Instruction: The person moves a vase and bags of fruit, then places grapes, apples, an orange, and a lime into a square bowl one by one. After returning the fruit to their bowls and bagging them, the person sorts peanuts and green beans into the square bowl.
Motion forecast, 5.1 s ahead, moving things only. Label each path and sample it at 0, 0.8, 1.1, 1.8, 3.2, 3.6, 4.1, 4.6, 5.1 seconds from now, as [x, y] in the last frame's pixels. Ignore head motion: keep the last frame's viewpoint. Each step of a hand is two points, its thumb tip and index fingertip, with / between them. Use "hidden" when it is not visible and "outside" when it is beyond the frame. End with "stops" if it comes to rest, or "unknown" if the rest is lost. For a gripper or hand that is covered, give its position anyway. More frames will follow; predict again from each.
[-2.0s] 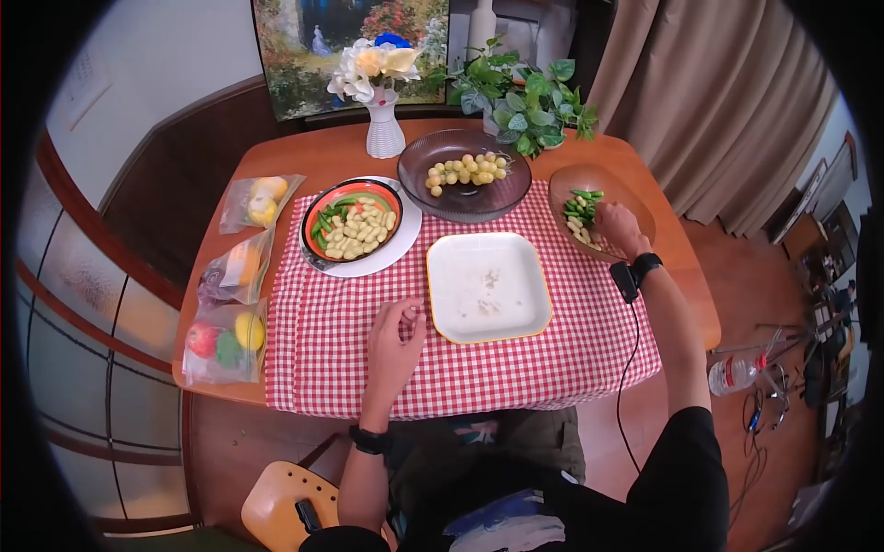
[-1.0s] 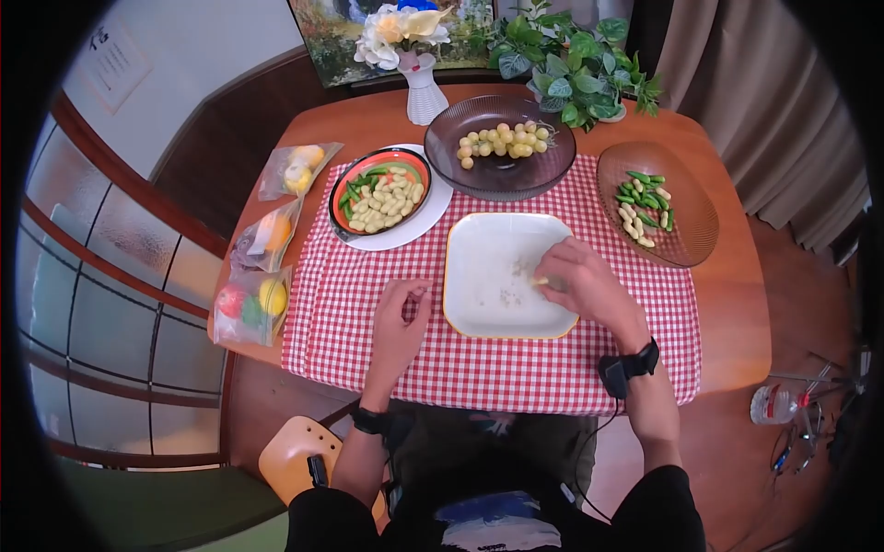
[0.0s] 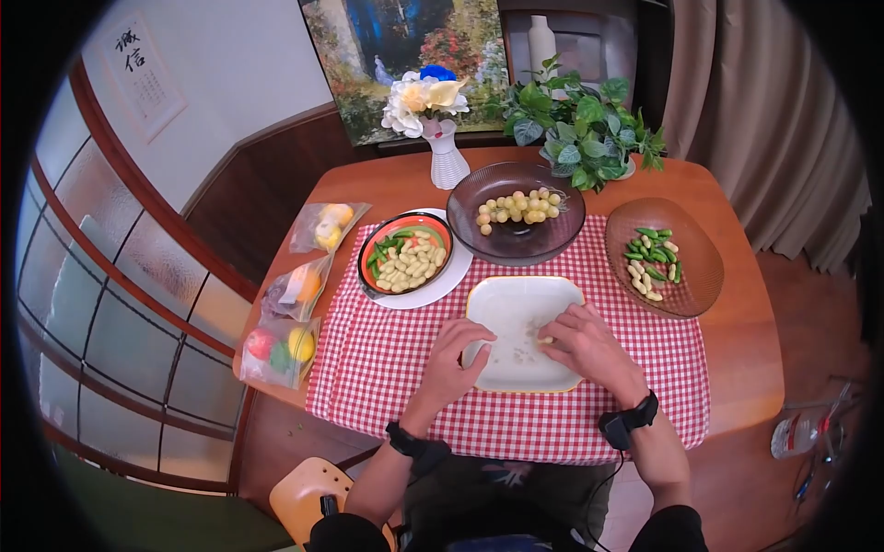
peanut in shell: [544, 339] [546, 339] [539, 335] [490, 319] hidden hidden hidden hidden hidden
green bean pod: hidden hidden hidden hidden hidden hidden [561, 303] [546, 338] [550, 333]
left hand: [487, 347]/[489, 338] [487, 349]/[490, 338] [503, 350]/[506, 335] [482, 333]/[479, 321] [443, 354]/[445, 344] stops
right hand: [548, 351]/[546, 338] [548, 350]/[548, 337] [542, 344]/[545, 331] [546, 332]/[547, 321] [664, 272]/[668, 264] [663, 275]/[665, 267] [583, 308]/[579, 295] [561, 347]/[556, 335] [559, 343]/[556, 332]

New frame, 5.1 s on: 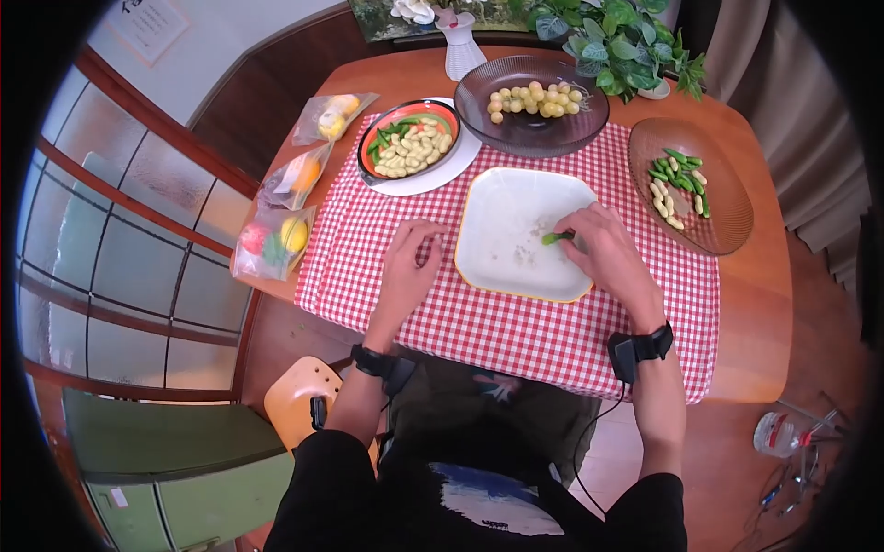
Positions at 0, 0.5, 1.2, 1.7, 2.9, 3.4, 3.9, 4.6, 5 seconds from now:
green bean pod: [557, 236] [555, 237] [535, 238] [498, 193] hidden hidden hidden hidden hidden
left hand: [437, 241]/[441, 229] [436, 241]/[440, 229] [523, 257]/[523, 240] [480, 212]/[473, 196] [452, 239]/[447, 234] [450, 239]/[446, 236] [448, 238]/[447, 225] [441, 227]/[440, 216] [443, 230]/[442, 220]
right hand: [565, 249]/[563, 236] [562, 246]/[560, 234] [550, 243]/[549, 230] [568, 218]/[571, 202] [655, 198]/[656, 186] [704, 200]/[708, 195] [697, 190]/[702, 180] [566, 248]/[559, 236] [563, 249]/[560, 237]

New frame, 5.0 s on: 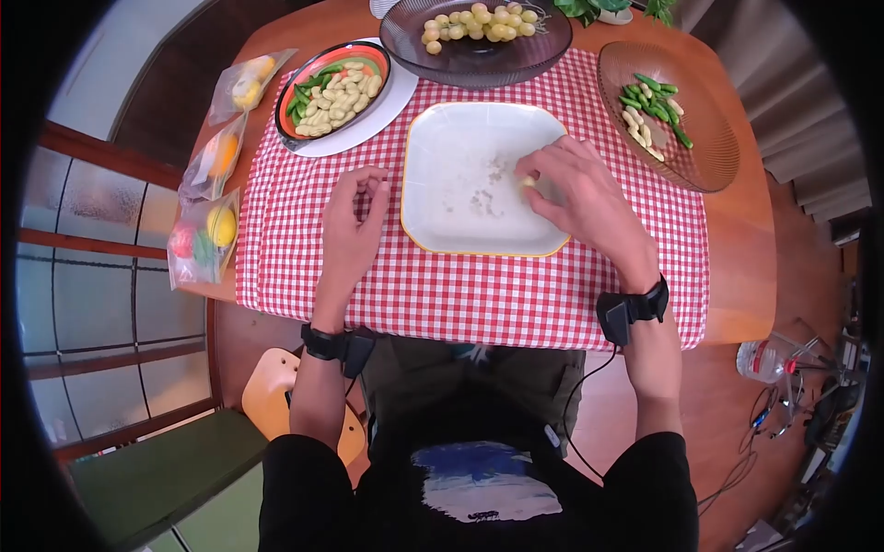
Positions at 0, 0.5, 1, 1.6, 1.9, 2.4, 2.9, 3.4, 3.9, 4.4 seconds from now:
peanut in shell: [526, 181] [518, 182] [514, 190] [507, 190] [511, 184] [512, 184] [507, 184] [508, 187] [499, 171] hidden
left hand: [383, 187]/[380, 175] [453, 167]/[459, 151] [460, 176]/[475, 173] [469, 176]/[480, 170] [484, 183]/[493, 171] [488, 193]/[491, 176] [488, 194]/[488, 181] [490, 198]/[489, 180] [484, 188]/[481, 167] [364, 98]/[348, 90]
right hand: [533, 193]/[528, 178] [528, 191]/[523, 174] [524, 199]/[517, 183] [520, 200]/[511, 180] [519, 197]/[513, 179] [519, 194]/[517, 176] [526, 196]/[516, 176] [522, 200]/[517, 179] [519, 183]/[522, 159] [535, 163]/[540, 143]

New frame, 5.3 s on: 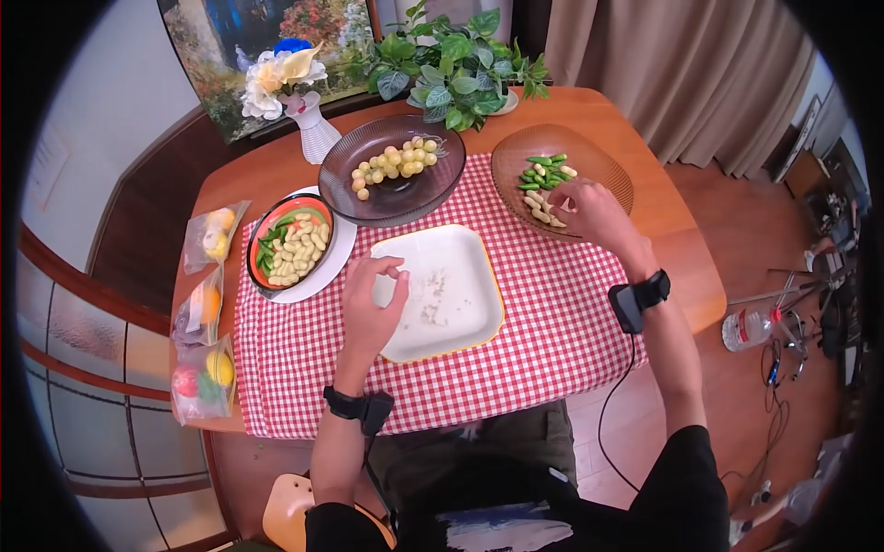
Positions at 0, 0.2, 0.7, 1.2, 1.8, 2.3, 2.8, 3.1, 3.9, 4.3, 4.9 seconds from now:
peanut in shell: hidden hidden hidden [474, 257] [456, 289] [458, 289] [461, 289] [460, 285] [441, 286] hidden hidden
left hand: [403, 274]/[398, 263] [392, 274]/[385, 261] [391, 274]/[388, 263] [395, 274]/[390, 261] [396, 275]/[391, 261] [396, 275]/[392, 263] [409, 280]/[408, 272] [435, 298]/[435, 287] [433, 300]/[429, 285] [318, 247]/[304, 242] [340, 249]/[333, 242]
right hand: [556, 209]/[555, 203] [549, 214]/[549, 209] [544, 213]/[546, 209] [484, 259]/[475, 249] [469, 295]/[459, 284] [469, 295]/[460, 284] [466, 300]/[462, 286] [464, 297]/[463, 281] [465, 276]/[466, 258] stops

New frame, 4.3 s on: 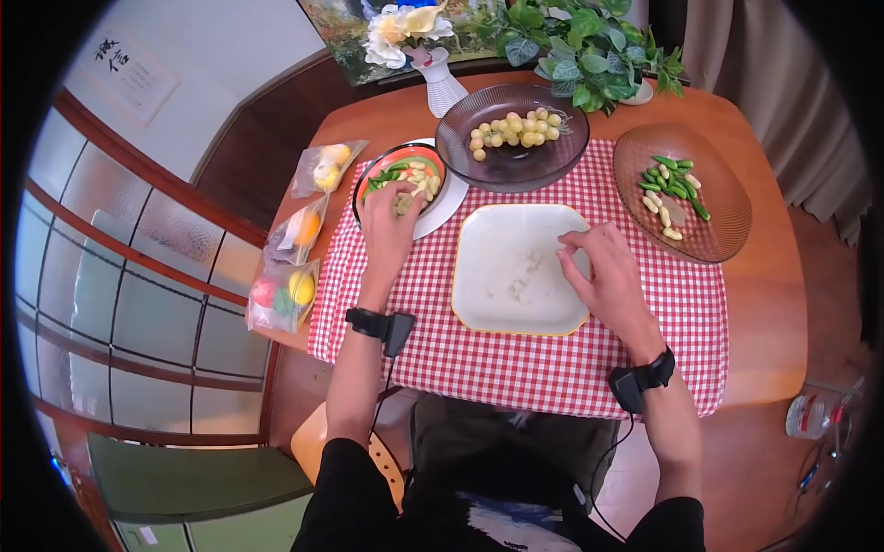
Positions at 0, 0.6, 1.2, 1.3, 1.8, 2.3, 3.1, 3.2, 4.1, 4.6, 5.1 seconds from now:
peanut in shell: hidden hidden hidden hidden [604, 216] [549, 270] [541, 278] [544, 280] [540, 267] [527, 267] [502, 239]
left hand: [423, 197]/[410, 190] [444, 204]/[438, 195] [498, 251]/[497, 238] [496, 249]/[495, 237] [496, 249]/[496, 235] [495, 249]/[496, 234] [503, 255]/[505, 246] [504, 256]/[506, 248] [509, 266]/[510, 254] [517, 279]/[518, 266] [494, 251]/[489, 238]
right hand: [564, 258]/[567, 242] [566, 257]/[567, 242] [673, 214]/[680, 209] [665, 215]/[675, 209] [605, 225]/[603, 208] [556, 279]/[546, 265] [549, 290]/[543, 275] [549, 292]/[543, 275] [547, 281]/[543, 266] [539, 277]/[537, 261] [549, 258]/[550, 244]

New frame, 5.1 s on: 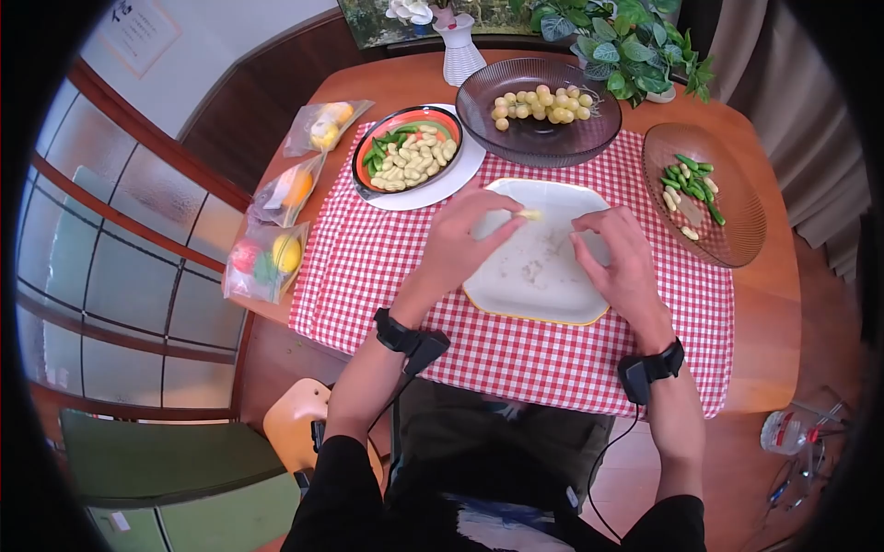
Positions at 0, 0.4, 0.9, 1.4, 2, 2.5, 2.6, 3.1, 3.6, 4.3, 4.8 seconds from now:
peanut in shell: hidden hidden hidden hidden hidden [625, 197] [586, 232] [572, 262] [573, 262] [569, 259] [564, 251]
left hand: [517, 226]/[513, 212] [426, 144]/[413, 139] [452, 152]/[444, 147] [514, 211]/[514, 197] [510, 213]/[511, 199] [512, 217]/[515, 200] [512, 217]/[515, 200] [513, 216]/[516, 202] [515, 218]/[517, 202] [519, 224]/[522, 211] [528, 238]/[530, 222]
right hand: [576, 241]/[580, 225] [579, 239]/[583, 228] [577, 241]/[581, 229] [633, 215]/[639, 202] [681, 198]/[683, 195] [634, 211]/[631, 187] [600, 239]/[594, 218] [580, 275]/[571, 257] [575, 272]/[573, 256] [577, 271]/[573, 255] [574, 265]/[573, 246]

